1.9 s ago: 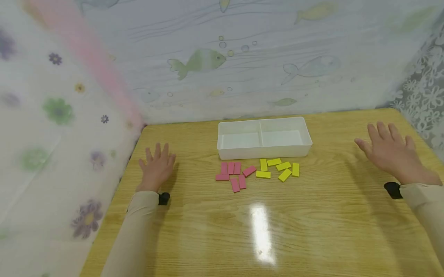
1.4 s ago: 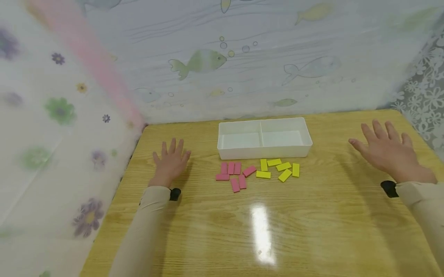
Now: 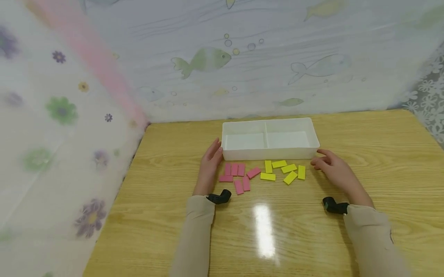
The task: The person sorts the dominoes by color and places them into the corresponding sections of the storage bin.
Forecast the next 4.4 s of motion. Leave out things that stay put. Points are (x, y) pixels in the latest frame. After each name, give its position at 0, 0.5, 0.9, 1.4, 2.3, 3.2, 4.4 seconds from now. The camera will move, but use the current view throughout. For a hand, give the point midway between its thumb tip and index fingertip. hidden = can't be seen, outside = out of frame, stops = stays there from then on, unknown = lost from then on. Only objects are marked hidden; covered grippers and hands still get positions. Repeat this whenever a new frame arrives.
yellow domino: (302, 172) (302, 173) (303, 171) (303, 173) (307, 174) (323, 171) (334, 156)
right hand: (315, 154) (303, 166) (301, 171) (300, 174) (303, 174) (311, 171) (327, 155)

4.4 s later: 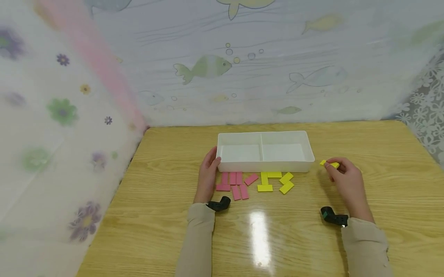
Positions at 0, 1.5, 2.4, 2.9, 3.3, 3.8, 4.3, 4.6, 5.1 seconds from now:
yellow domino: (330, 164) (310, 155) (308, 153) (307, 150) (296, 155) stops
right hand: (323, 163) (313, 158) (309, 156) (306, 157) (304, 158) (306, 159) (305, 162) (303, 165) (297, 170)

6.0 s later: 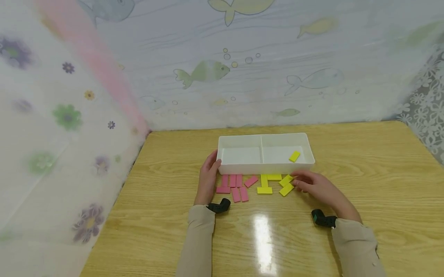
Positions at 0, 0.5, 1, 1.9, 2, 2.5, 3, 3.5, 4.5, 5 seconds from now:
yellow domino: (287, 189) (285, 191) (285, 192) (287, 186) (287, 186) (290, 183) (294, 171) (297, 163) (298, 156) (296, 156)
right hand: (289, 178) (286, 186) (286, 191) (288, 184) (288, 182) (290, 178) (297, 167) (300, 162) (299, 159) (297, 159)

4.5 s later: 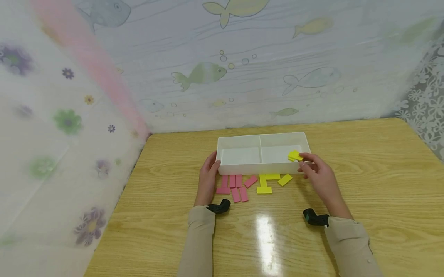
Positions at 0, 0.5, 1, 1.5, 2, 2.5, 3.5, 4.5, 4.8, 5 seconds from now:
yellow domino: (296, 155) (295, 155) (288, 150) stops
right hand: (298, 158) (296, 158) (295, 158) (294, 160) (297, 160) (303, 164) (292, 175) (286, 180) stops

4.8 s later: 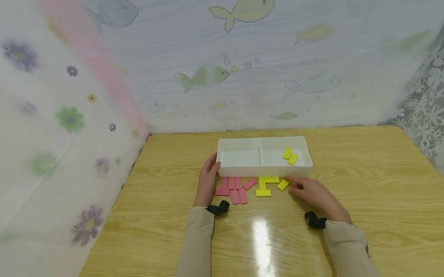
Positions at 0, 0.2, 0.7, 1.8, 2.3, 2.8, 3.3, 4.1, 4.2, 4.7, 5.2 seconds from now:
yellow domino: (283, 185) (284, 185) (286, 186) (288, 187) (289, 182) (290, 181) (289, 178) (288, 177) (288, 177) (290, 174) (290, 171)
right hand: (284, 183) (286, 183) (288, 187) (291, 188) (293, 184) (293, 182) (293, 180) (290, 179) (291, 178) (292, 173) (294, 171)

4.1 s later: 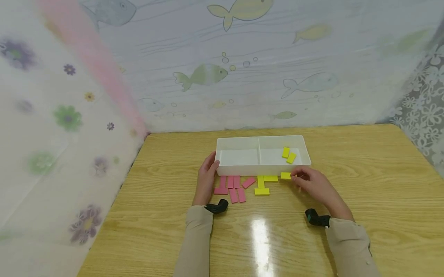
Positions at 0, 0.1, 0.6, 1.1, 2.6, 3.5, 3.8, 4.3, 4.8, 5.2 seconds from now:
yellow domino: (287, 175) (286, 175) (288, 172) (288, 169) (287, 156) (278, 154) stops
right hand: (289, 177) (289, 176) (291, 171) (292, 169) (288, 161) (286, 165) (288, 164) (286, 165) (284, 173) (280, 179)

